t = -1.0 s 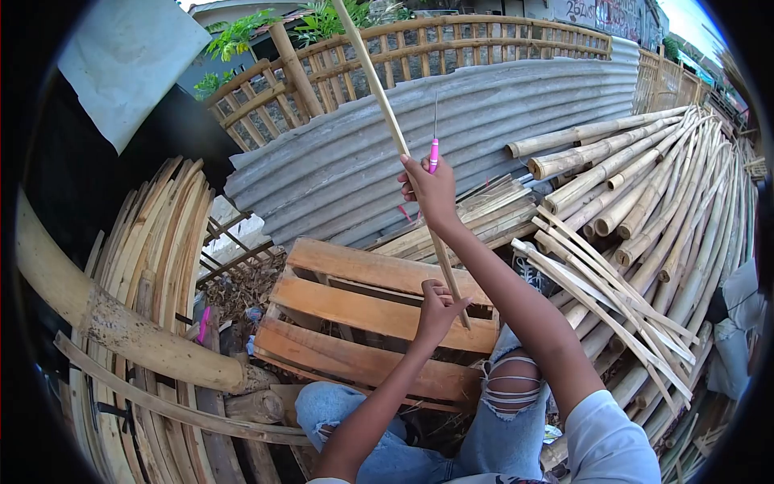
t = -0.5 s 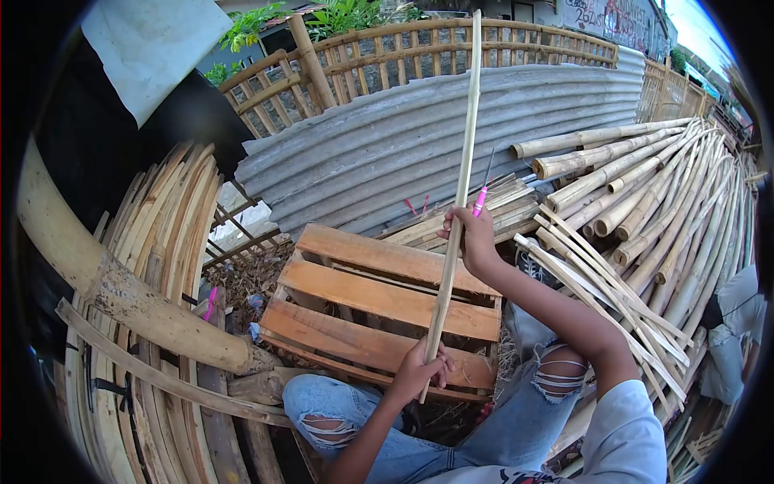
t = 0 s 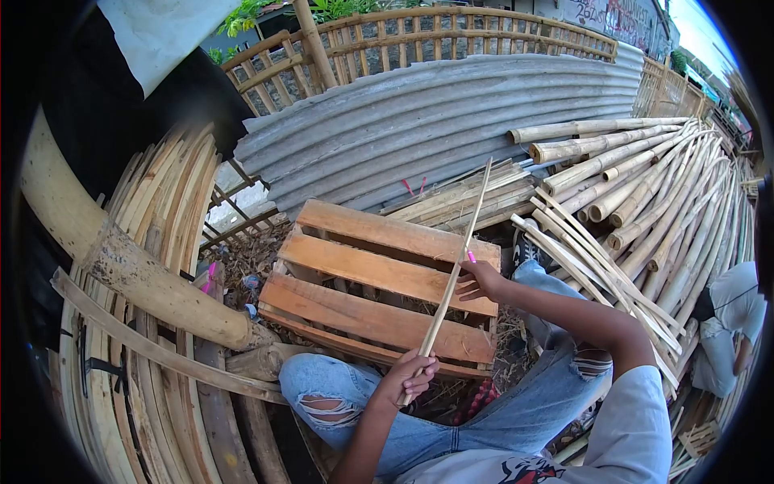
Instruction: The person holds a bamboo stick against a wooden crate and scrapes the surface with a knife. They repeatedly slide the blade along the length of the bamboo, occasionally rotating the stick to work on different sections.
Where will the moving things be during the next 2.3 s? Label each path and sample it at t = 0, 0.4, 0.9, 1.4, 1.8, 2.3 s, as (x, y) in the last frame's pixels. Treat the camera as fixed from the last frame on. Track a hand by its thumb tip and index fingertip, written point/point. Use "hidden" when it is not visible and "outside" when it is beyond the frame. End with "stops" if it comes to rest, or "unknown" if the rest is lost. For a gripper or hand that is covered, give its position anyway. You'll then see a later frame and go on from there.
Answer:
knife with pink handle: (470, 257) (453, 273) (448, 326) (446, 347) (445, 349) (453, 345)
left hand: (430, 357)/(433, 356) (433, 332)/(438, 331) (398, 332)/(433, 336) (439, 359)/(438, 357) (439, 367)/(434, 365) (438, 368)/(432, 366)
right hand: (460, 262)/(459, 272) (453, 281)/(460, 283) (452, 328)/(463, 327) (453, 351)/(462, 347) (453, 348)/(465, 344) (457, 348)/(469, 346)

